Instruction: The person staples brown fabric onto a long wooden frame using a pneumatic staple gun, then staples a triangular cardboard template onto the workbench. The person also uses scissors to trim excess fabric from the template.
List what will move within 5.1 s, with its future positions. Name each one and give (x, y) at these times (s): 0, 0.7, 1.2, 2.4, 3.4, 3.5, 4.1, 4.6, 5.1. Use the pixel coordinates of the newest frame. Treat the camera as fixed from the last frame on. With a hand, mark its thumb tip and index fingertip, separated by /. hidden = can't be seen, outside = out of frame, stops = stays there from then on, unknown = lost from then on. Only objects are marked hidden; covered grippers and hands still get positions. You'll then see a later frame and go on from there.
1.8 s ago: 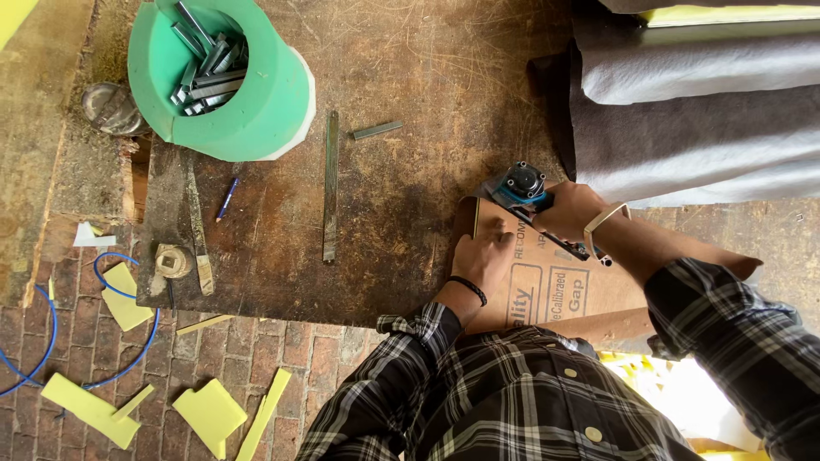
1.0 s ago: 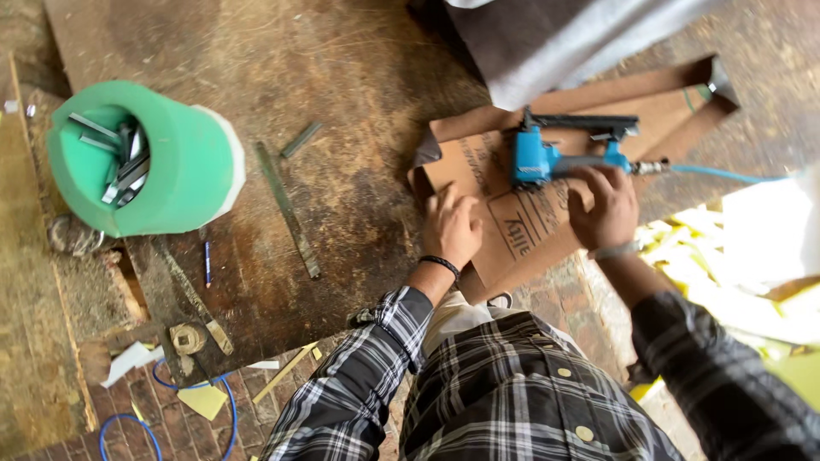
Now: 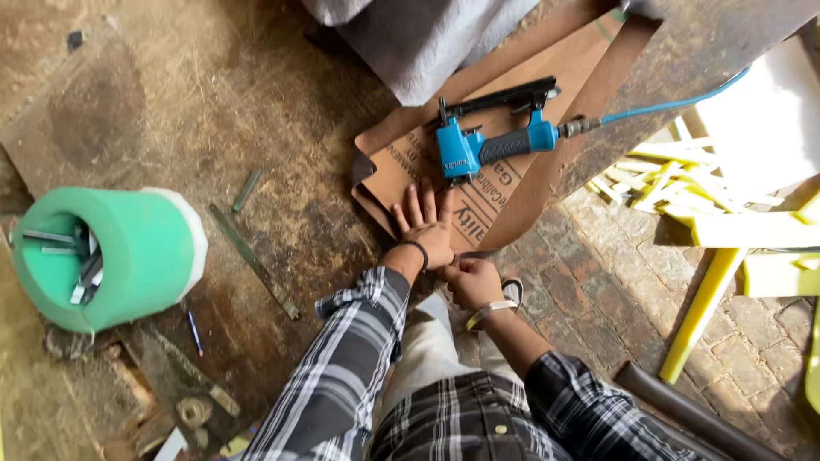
blue pneumatic staple gun: (495, 132) (495, 132) (489, 135) (499, 303) (718, 54) (716, 40) (734, 32) stops
triangular board wrapped in brown fabric: (484, 154) (469, 158) (464, 163) (469, 161) (459, 153) (446, 171) (432, 216) (415, 212) (411, 217)
left hand: (454, 248)/(445, 178) (451, 255)/(454, 186) (444, 250)/(453, 194) (443, 247)/(448, 203) (559, 109)/(547, 57) (541, 128)/(530, 86) (568, 116)/(509, 87) (566, 113)/(507, 82) (570, 125)/(538, 120)
right hand: (447, 264)/(451, 279) (449, 233)/(451, 241) (477, 174)/(470, 112) (475, 316)/(491, 318) (695, 93)/(713, 31) (700, 78)/(712, 16) (580, 123)/(568, 136) (573, 130)/(579, 147) (544, 104)/(559, 112)

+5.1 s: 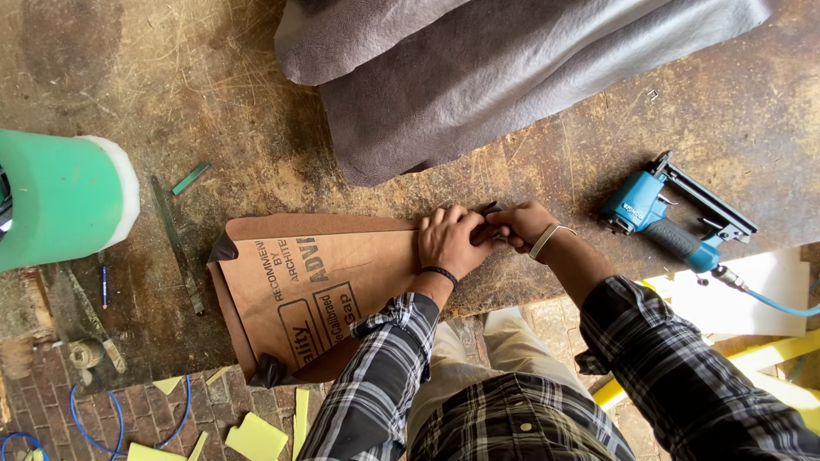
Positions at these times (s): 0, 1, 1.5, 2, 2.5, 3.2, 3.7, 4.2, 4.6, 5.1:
blue pneumatic staple gun: (674, 215) (561, 260) (538, 259) (519, 265) (622, 214) (585, 193) stops
triangular board wrapped in brown fabric: (327, 284) (321, 287) (324, 285) (326, 284) (332, 274) (318, 272) (301, 278) (307, 272) (282, 267) (282, 267)
left hand: (500, 248)/(477, 229) (486, 223)/(471, 223) (486, 218)/(470, 220) (485, 213)/(475, 216) (480, 243)/(470, 243) (403, 314)/(411, 300) (337, 315)/(339, 299) (328, 317)/(339, 308) (171, 286)/(180, 276) outside
right hand: (487, 217)/(497, 231) (552, 279)/(563, 278) (526, 277)/(536, 289) (507, 285)/(520, 286) (603, 251)/(632, 205) (468, 281)/(466, 259) (414, 256)/(418, 242) (428, 265)/(433, 250) (221, 315)/(219, 305) (151, 289)/(162, 286)

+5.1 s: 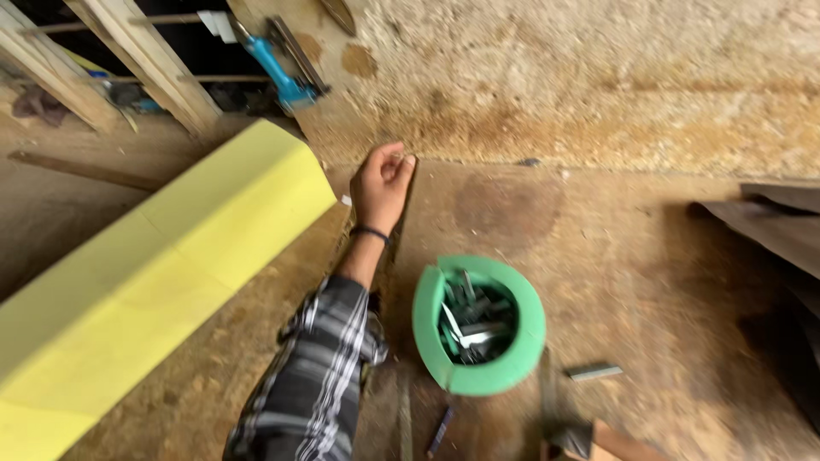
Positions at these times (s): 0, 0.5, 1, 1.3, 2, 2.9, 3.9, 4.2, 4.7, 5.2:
triangular board wrapped in brown fabric: (615, 446) (615, 446) (615, 446) (615, 446) (615, 446) outside outside outside outside outside
large brass-handled scissors: (337, 15) outside outside (723, 312) outside outside outside outside outside outside
left hand: (411, 160)/(399, 149) (349, 3)/(326, 7) outside (623, 337)/(611, 319) outside outside outside outside outside outside
right hand: (556, 440)/(556, 438) (492, 318)/(492, 317) (531, 347)/(530, 342) (713, 425)/(715, 410) outside outside outside outside outside outside

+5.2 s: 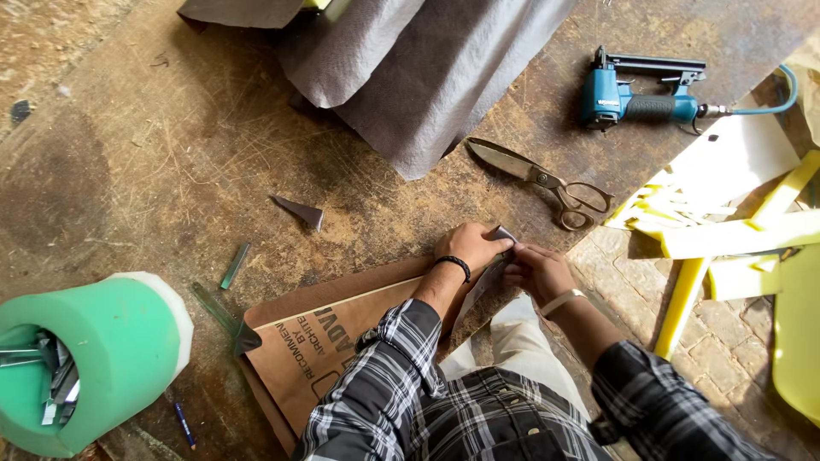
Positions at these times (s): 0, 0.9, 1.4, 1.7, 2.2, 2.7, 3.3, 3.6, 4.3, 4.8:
blue pneumatic staple gun: (642, 93) (642, 93) (642, 93) (645, 89) (544, 255) (536, 263) (530, 268) (533, 274) (671, 137) (735, 216)
triangular board wrapped in brown fabric: (352, 339) (355, 334) (351, 357) (354, 357) (334, 362) (340, 366) (335, 366) (334, 366) (347, 359) (358, 368)
large brass-handled scissors: (541, 178) (541, 178) (541, 178) (541, 178) (541, 178) (541, 178) (541, 178) (541, 178) (541, 178) (523, 198)
left hand: (511, 242)/(495, 242) (504, 240)/(508, 245) (501, 251)/(492, 259) (499, 256)/(493, 261) (499, 252)/(482, 257) (499, 255)/(486, 261) (493, 255)/(495, 258) (494, 257)/(494, 258) (505, 260)/(498, 258) (495, 262)/(501, 252)
right hand: (521, 247)/(513, 246) (511, 248)/(517, 231) (619, 131)/(637, 97) (621, 133)/(643, 74) (545, 284)/(556, 286) (542, 290)/(552, 291) (539, 294)/(551, 298) (539, 295)/(545, 288) (611, 162)/(604, 118) (554, 239)/(544, 208)

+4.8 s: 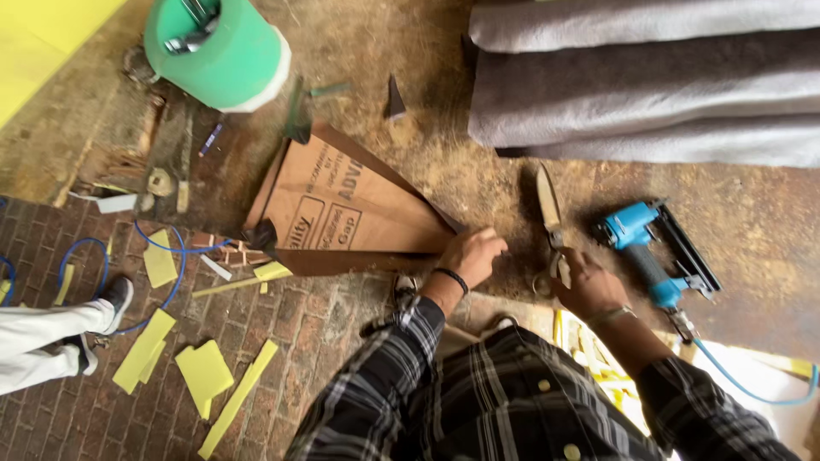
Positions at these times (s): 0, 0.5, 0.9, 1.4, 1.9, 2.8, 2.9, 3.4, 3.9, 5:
large brass-handled scissors: (553, 234) (591, 265) (597, 246) (574, 234) (565, 226) (548, 220) (543, 222) (545, 270) (550, 328) (524, 339)
small dark fabric scrap: hidden hidden hidden hidden hidden (412, 209) (407, 228) hidden hidden hidden
left hand: (490, 251)/(501, 249) (502, 237)/(503, 235) (512, 221)/(510, 223) (507, 214)/(508, 215) (504, 212)/(506, 215) (408, 205)/(408, 204) (402, 227)/(401, 226) (479, 263)/(473, 267) (462, 273)/(461, 277) (455, 285)/(453, 290)
right hand: (545, 277)/(560, 253) (589, 298)/(598, 305) (624, 275)/(637, 254) (606, 264)/(624, 271) (615, 271)/(617, 252) (546, 255)/(572, 263) (541, 253)/(569, 260) (559, 297)/(565, 311) (578, 348)/(593, 367) (558, 356)/(571, 374)

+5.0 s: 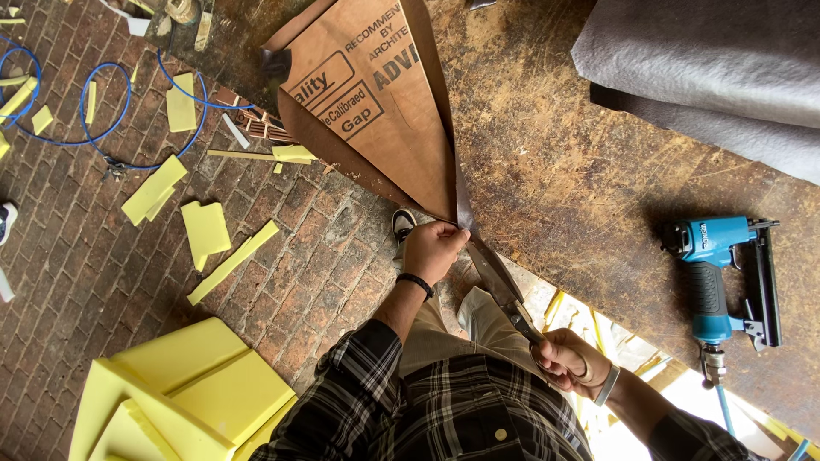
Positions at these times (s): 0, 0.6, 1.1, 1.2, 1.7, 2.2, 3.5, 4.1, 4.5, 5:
triangular board wrapped in brown fabric: (372, 96) (361, 86) (363, 87) (363, 87) (381, 90) (373, 100) (502, 159) (516, 202) (526, 200) (525, 192)
large brass-handled scissors: (519, 316) (500, 305) (493, 295) (495, 298) (525, 256) (547, 169) (521, 59) stops
left hand: (467, 234)/(464, 238) (458, 235)/(456, 240) (450, 241)/(450, 245) (451, 245)/(449, 249) (395, 200)/(393, 210) (328, 128)/(331, 134) (600, 26)/(584, 36) (621, 290)/(655, 219) (584, 282)/(643, 245) (614, 286)/(622, 263)
right hand: (547, 345)/(553, 366) (530, 334)/(532, 357) (513, 323)/(520, 344) (512, 323)/(522, 344) (531, 289)/(538, 309) (525, 191)/(532, 207) (542, 231)/(536, 229) (587, 308)/(568, 313) (594, 286)/(582, 293) (699, 289)/(765, 284)

